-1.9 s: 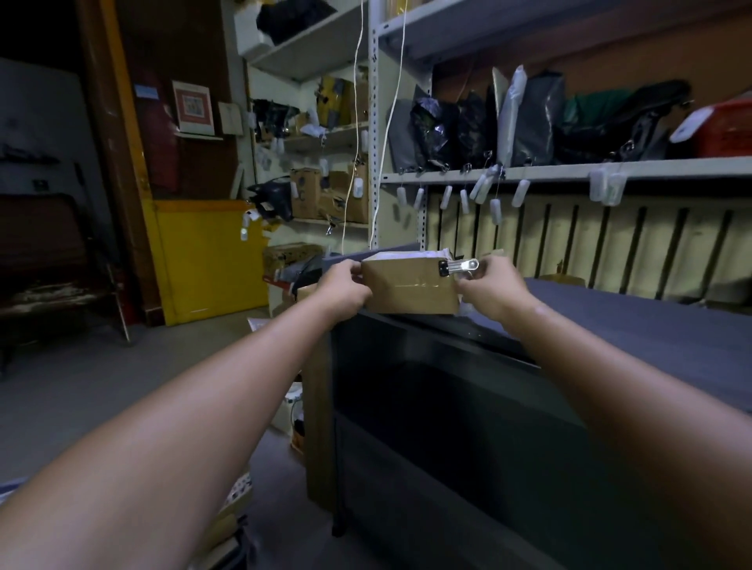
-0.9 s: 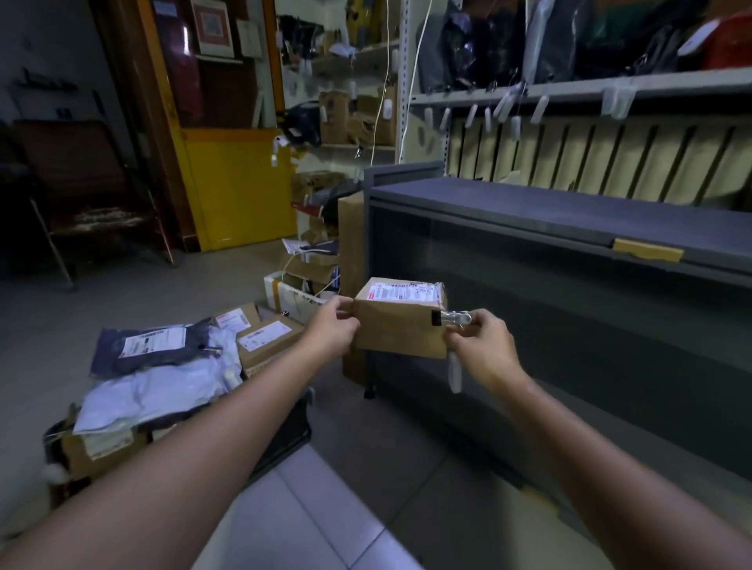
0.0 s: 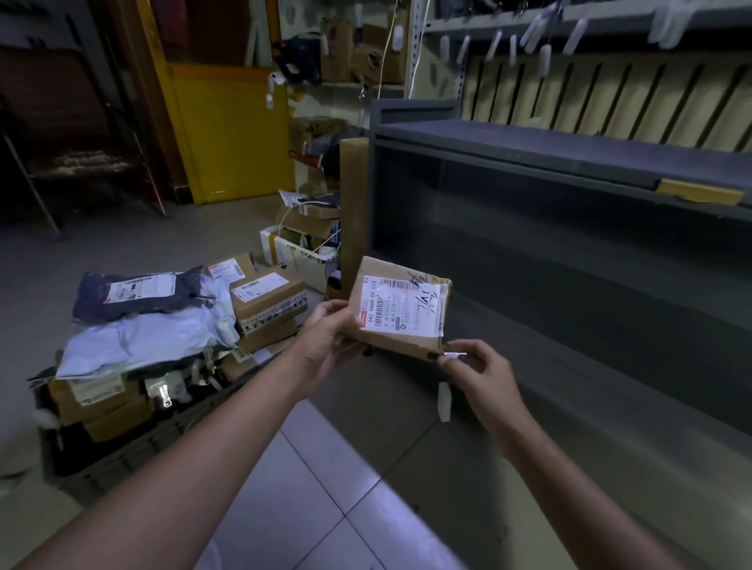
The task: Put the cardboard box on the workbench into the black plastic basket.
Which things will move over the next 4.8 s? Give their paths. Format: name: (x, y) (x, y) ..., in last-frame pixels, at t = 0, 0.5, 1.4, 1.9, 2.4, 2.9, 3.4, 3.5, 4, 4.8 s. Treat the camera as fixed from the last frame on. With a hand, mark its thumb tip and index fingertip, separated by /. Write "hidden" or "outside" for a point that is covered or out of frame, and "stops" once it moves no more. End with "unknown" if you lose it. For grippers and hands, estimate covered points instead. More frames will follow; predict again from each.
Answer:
small cardboard box with white label and clip tag: (399, 309) (397, 326) (430, 352) (414, 351) (380, 358) (387, 324) (410, 329) (410, 328) (353, 348) (294, 292)
left hand: (365, 326)/(356, 307) (389, 353)/(360, 300) (391, 375)/(423, 355) (359, 319)/(362, 341) (355, 313)/(363, 349) (361, 321)/(367, 309) (383, 361)/(375, 365) (358, 374)/(353, 393) (331, 344)/(321, 324) (268, 286)/(271, 280)
right hand: (440, 358)/(443, 348) (438, 324)/(430, 333) (434, 323)/(463, 343) (436, 336)/(455, 326) (410, 406)/(411, 337) (436, 352)/(441, 339) (422, 337)/(454, 320) (421, 336)/(454, 315) (370, 347)/(394, 317) (311, 276)/(321, 272)

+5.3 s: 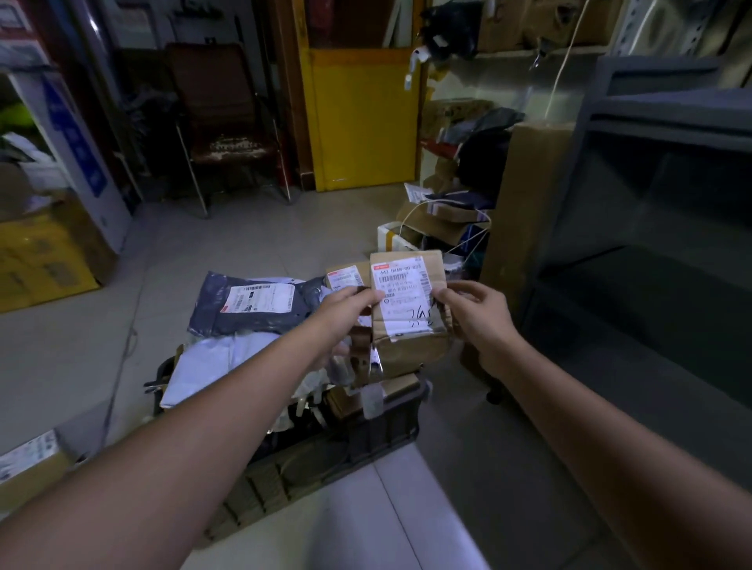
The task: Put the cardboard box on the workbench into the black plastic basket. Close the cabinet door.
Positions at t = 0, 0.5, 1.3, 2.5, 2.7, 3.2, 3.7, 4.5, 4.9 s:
small cardboard box with white label and clip tag: (409, 308) (381, 291) (377, 301) (375, 300) (375, 300) (375, 300) hidden hidden hidden
left hand: (383, 293)/(383, 299) (359, 275)/(361, 285) (356, 280)/(354, 291) (377, 326)/(367, 323) (443, 337)/(431, 341) outside outside outside outside
right hand: (433, 289)/(438, 284) (396, 269)/(399, 272) (392, 277)/(397, 283) (457, 326)/(464, 326) (566, 364)/(571, 357) outside unknown

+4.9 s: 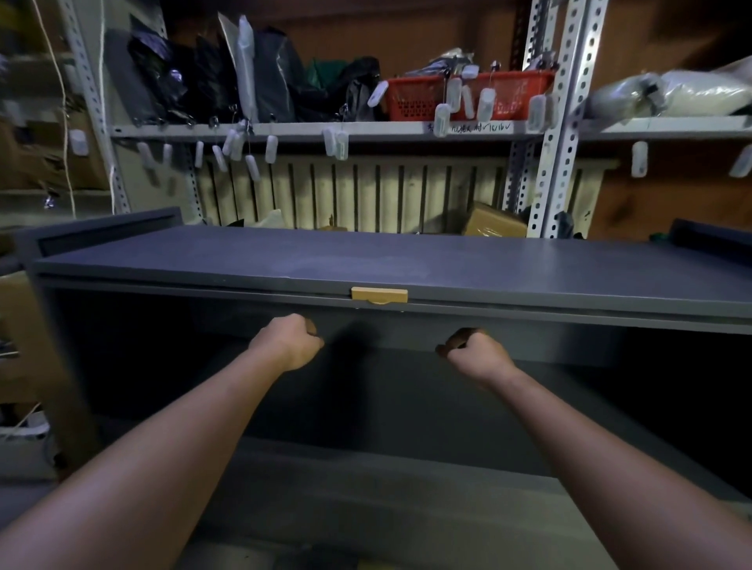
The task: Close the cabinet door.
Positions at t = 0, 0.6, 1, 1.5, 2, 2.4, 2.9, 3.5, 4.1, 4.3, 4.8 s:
gray translucent cabinet flip door with yellow handle: (380, 304) (380, 304) (379, 305) (376, 307) (367, 318) (361, 335) (346, 367) (343, 419) (354, 423) (361, 416) (368, 383)
left hand: (319, 339)/(309, 333) (305, 305)/(317, 304) (263, 298)/(285, 290) (256, 286)/(268, 292) (245, 310)/(247, 312) (211, 332)/(208, 331) (154, 380)/(172, 378) (123, 473)/(140, 458) (190, 494)/(202, 491) (219, 485)/(228, 487) (261, 461)/(268, 455)
right hand: (438, 347)/(445, 354) (440, 327)/(424, 317) (488, 319)/(469, 309) (509, 325)/(482, 308) (571, 325)/(511, 326) (518, 362)/(513, 363) (541, 427)/(536, 431) (558, 531)/(554, 542) (524, 551)/(502, 548) (509, 538)/(494, 542) (484, 489)/(472, 484)

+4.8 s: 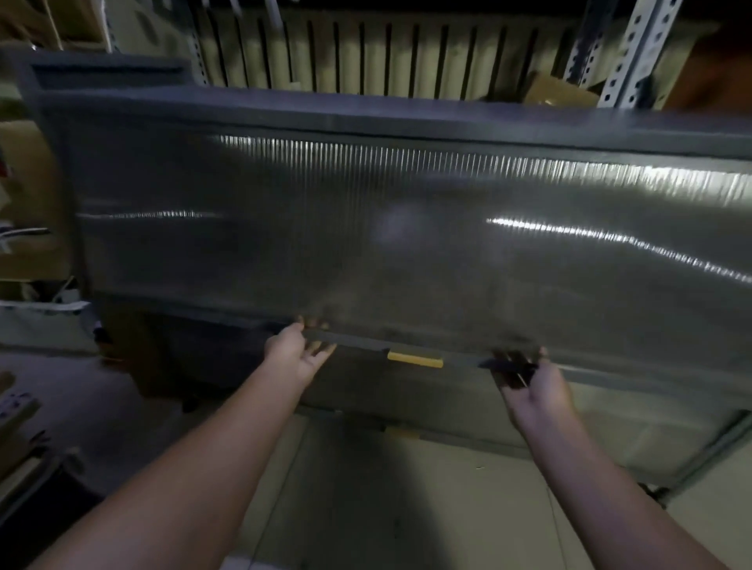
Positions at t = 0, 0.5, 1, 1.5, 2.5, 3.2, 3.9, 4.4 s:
gray translucent cabinet flip door with yellow handle: (417, 250) (418, 244) (416, 242) (419, 241) (420, 235) (419, 233) (422, 242) (422, 242)
left hand: (305, 323)/(311, 319) (311, 313)/(318, 307) (320, 300)/(320, 304) (320, 297)/(316, 305) (318, 298)/(317, 302) (304, 309)/(304, 314) (322, 311)/(311, 319) (325, 311)/(314, 316)
right hand: (531, 355)/(521, 349) (517, 331)/(513, 326) (522, 321)/(518, 329) (526, 321)/(523, 338) (520, 318)/(524, 335) (520, 332)/(516, 337) (520, 336)/(531, 361) (516, 335)/(528, 339)

